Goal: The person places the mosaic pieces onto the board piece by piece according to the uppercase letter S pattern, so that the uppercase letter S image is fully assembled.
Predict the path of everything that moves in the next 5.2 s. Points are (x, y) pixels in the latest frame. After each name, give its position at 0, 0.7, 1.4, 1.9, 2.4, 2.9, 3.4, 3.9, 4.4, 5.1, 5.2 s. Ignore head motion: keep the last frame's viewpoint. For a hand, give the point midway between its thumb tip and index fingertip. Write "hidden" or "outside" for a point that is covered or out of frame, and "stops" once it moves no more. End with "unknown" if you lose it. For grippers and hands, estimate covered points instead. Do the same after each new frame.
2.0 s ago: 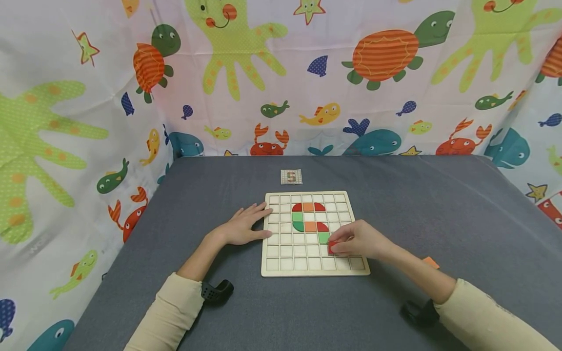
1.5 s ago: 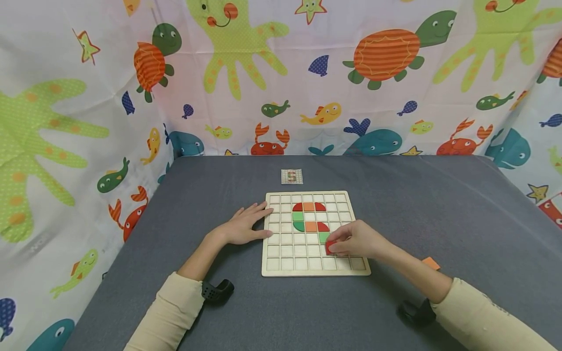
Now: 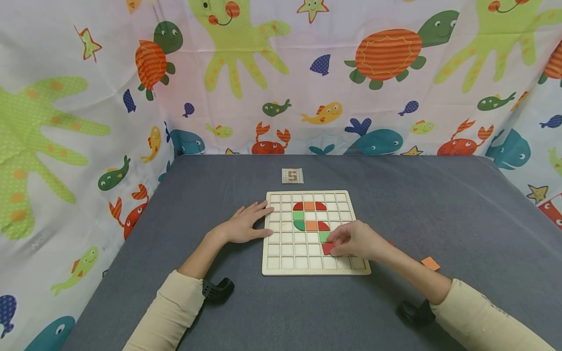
right hand: (330, 247) (329, 248) (335, 236) (362, 221) (385, 220) (404, 223) (421, 232) (425, 241) (423, 254) stops

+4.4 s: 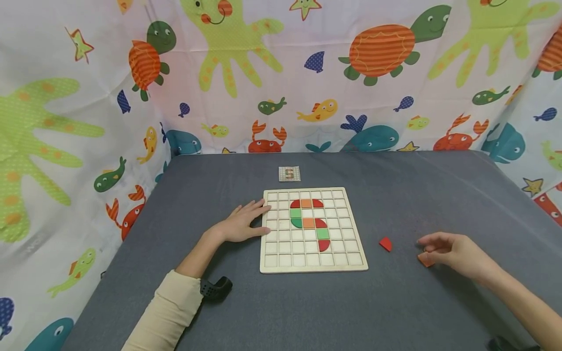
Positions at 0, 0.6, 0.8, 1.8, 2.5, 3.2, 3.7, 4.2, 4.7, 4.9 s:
orange square tile: (426, 259) (427, 256) (427, 255) (424, 246) (403, 237) (374, 231) (354, 230) (335, 231) (326, 232) (322, 233)
right hand: (419, 249) (419, 252) (420, 251) (420, 241) (398, 232) (371, 226) (353, 224) (336, 226) (324, 228) (321, 229)

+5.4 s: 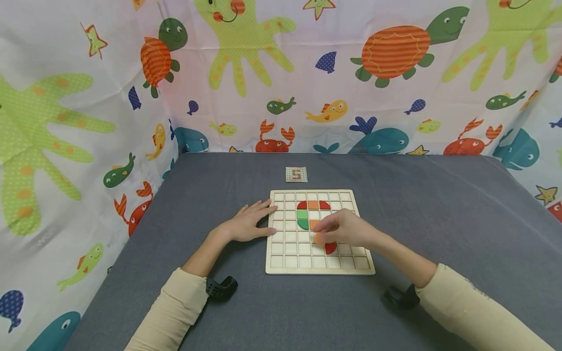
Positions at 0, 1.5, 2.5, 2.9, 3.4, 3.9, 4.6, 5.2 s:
right hand: (318, 235) (314, 241) (316, 231) (331, 218) (353, 211) (372, 217) (384, 225) (391, 243)

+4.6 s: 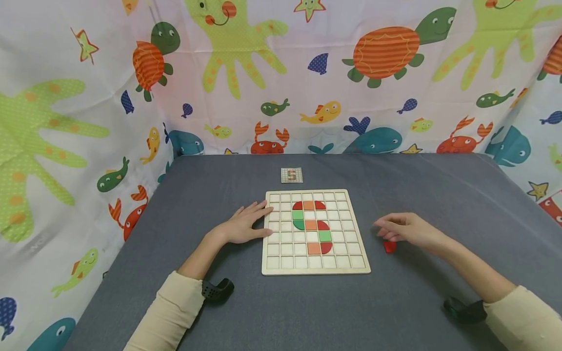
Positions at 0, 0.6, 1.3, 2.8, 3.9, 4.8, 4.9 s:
red quarter-circle tile: (389, 247) (388, 247) (390, 246) (377, 227) (353, 227) (328, 233) (326, 233)
right hand: (378, 224) (385, 242) (385, 245) (375, 226) (350, 227) (326, 231) (324, 231)

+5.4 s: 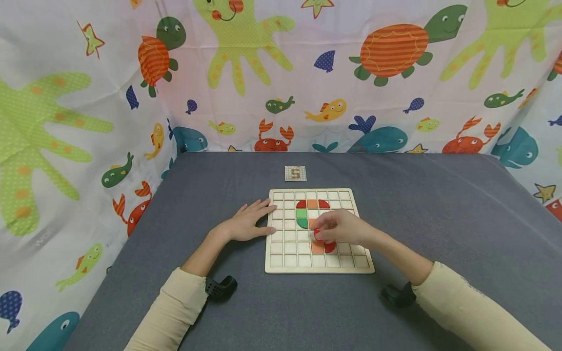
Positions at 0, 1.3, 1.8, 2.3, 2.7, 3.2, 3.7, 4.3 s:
red quarter-circle tile: (318, 234) (303, 241) (302, 242) (302, 243) stops
right hand: (316, 233) (300, 240) (300, 241) (302, 243) (301, 239) (293, 235) stops

